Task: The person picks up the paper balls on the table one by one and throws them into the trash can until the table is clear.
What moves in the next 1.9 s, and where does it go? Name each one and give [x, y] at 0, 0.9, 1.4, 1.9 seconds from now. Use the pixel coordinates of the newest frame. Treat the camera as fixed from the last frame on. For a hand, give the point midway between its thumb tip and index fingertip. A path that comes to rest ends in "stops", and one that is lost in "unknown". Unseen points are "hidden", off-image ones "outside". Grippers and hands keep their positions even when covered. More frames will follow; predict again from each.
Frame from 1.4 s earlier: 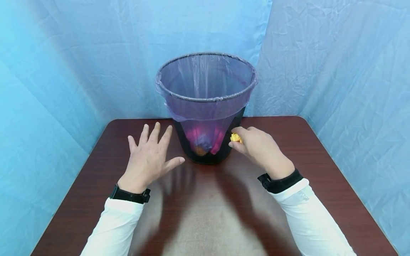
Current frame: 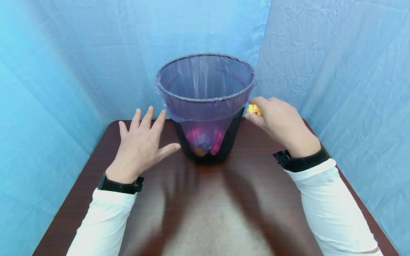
crumpled yellow paper ball: [254, 110] [261, 92] [259, 83] [250, 76]
right hand: [249, 110] [255, 94] [251, 83] [244, 76]

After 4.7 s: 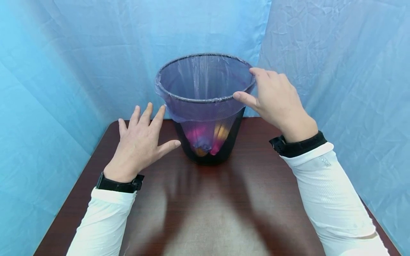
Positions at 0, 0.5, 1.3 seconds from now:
right hand: [243, 81] [248, 87] [249, 102]

